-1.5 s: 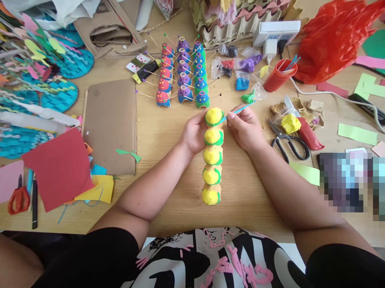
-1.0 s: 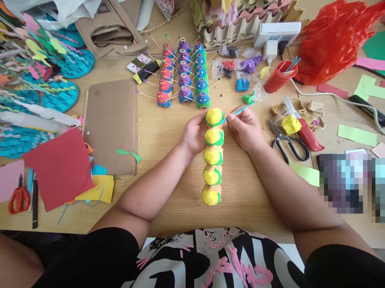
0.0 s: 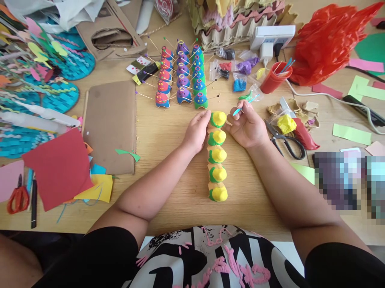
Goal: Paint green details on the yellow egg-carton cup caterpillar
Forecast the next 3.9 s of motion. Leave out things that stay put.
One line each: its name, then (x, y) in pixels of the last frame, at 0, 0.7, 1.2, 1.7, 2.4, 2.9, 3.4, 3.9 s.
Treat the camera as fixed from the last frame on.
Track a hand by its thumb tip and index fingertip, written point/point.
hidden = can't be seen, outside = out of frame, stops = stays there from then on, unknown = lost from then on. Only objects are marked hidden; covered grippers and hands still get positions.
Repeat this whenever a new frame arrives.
thin blue sculpting tool: (242, 107) (238, 110) (238, 109) (251, 104) (243, 106) (236, 122) stops
left hand: (207, 104)/(212, 116) (216, 114)/(224, 117) (218, 120)/(223, 115) (217, 119)/(220, 111) (224, 123)/(221, 115) (217, 117)/(217, 114) stops
right hand: (245, 92)/(238, 110) (237, 95)/(236, 111) (238, 96)/(234, 110) (249, 90)/(241, 105) (243, 104)/(225, 101) (225, 116)/(223, 111) (217, 122)/(217, 117) (213, 124)/(215, 119)

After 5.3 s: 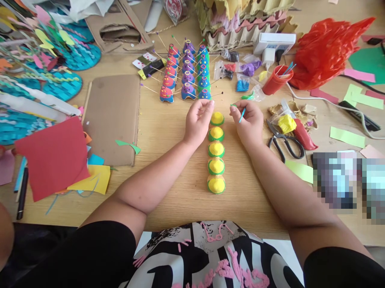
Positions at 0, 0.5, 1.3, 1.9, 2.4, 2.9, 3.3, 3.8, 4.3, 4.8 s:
yellow and green egg-carton caterpillar: (216, 150) (216, 150) (224, 151) (224, 150) (222, 143) stops
thin blue sculpting tool: (242, 114) (236, 116) (249, 99) (248, 98) (241, 115) stops
left hand: (211, 101)/(213, 106) (218, 106)/(216, 108) (218, 103)/(217, 108) (212, 103)/(213, 106) (201, 98)/(206, 100) (197, 96)/(205, 100) (192, 96)/(203, 95) (199, 95)/(208, 101) stops
right hand: (230, 108)/(232, 109) (224, 110)/(227, 111) (256, 93)/(247, 103) (252, 95)/(243, 103) (230, 105)/(231, 110) (231, 103)/(231, 109) (227, 107)/(232, 113) (224, 108)/(229, 116) stops

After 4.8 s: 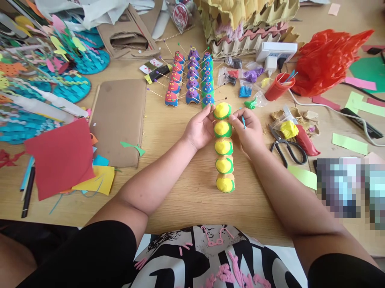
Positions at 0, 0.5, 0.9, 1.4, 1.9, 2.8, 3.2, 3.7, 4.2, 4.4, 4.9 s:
yellow and green egg-carton caterpillar: (224, 147) (224, 147) (224, 148) (225, 148) (224, 148) (225, 149) (231, 144) stops
left hand: (203, 99)/(212, 107) (208, 97)/(215, 111) (209, 96)/(215, 113) (207, 98)/(214, 110) (209, 96)/(216, 113) (210, 96)/(218, 113) (216, 99)/(218, 111) (227, 110)/(227, 115) (226, 113)/(227, 111) (227, 116)/(226, 112) (226, 115)/(227, 109)
right hand: (228, 113)/(232, 121) (227, 113)/(233, 121) (229, 113)/(234, 122) (231, 112)/(234, 120) (236, 110)/(233, 117) (234, 115)/(233, 118) (246, 106)/(241, 113) (250, 102)/(240, 114) (247, 108)/(244, 110) stops

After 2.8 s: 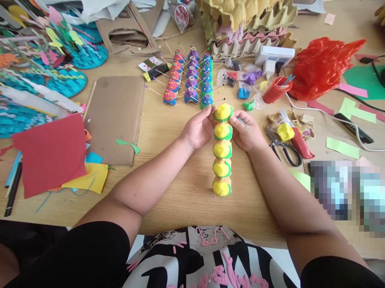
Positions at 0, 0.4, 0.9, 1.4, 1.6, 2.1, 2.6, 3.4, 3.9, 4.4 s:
yellow and green egg-carton caterpillar: (223, 150) (229, 145) (230, 145) (230, 146) (230, 146) (230, 146) (229, 147) (228, 148) stops
left hand: (209, 95)/(216, 113) (214, 99)/(217, 111) (225, 110)/(225, 115) (225, 114)/(225, 112) (225, 116)/(224, 112) (225, 115)/(226, 109) (227, 115)/(223, 113) (227, 114)/(224, 113) (225, 112)/(225, 115) (223, 111)/(226, 116)
right hand: (232, 116)/(231, 118) (244, 107)/(239, 114) (248, 103)/(238, 115) (245, 109)/(242, 111) (245, 108)/(242, 111) (244, 107)/(241, 112) (243, 107)/(240, 112) (239, 109)/(237, 114) (235, 112)/(233, 113) (235, 115)/(232, 115)

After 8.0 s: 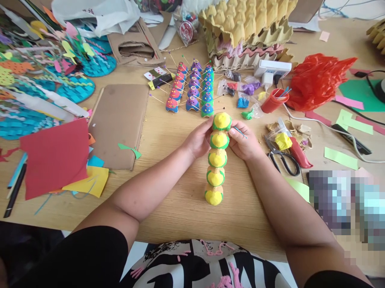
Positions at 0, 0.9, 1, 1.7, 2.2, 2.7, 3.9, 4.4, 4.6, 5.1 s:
left hand: (217, 113)/(223, 119) (222, 118)/(223, 124) (221, 119)/(221, 125) (213, 120)/(223, 120) stops

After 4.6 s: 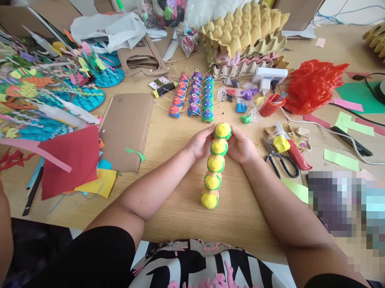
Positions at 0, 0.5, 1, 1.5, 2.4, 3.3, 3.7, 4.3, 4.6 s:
yellow and green egg-carton caterpillar: (216, 164) (218, 162) (219, 158) (221, 157) (221, 160) stops
left hand: (217, 124)/(222, 124) (215, 125)/(219, 124) (215, 124)/(218, 128) (211, 131)/(215, 129) (213, 149)/(200, 162) (210, 142)/(198, 157) (211, 126)/(216, 130) (222, 128)/(224, 132) (223, 127)/(221, 132)

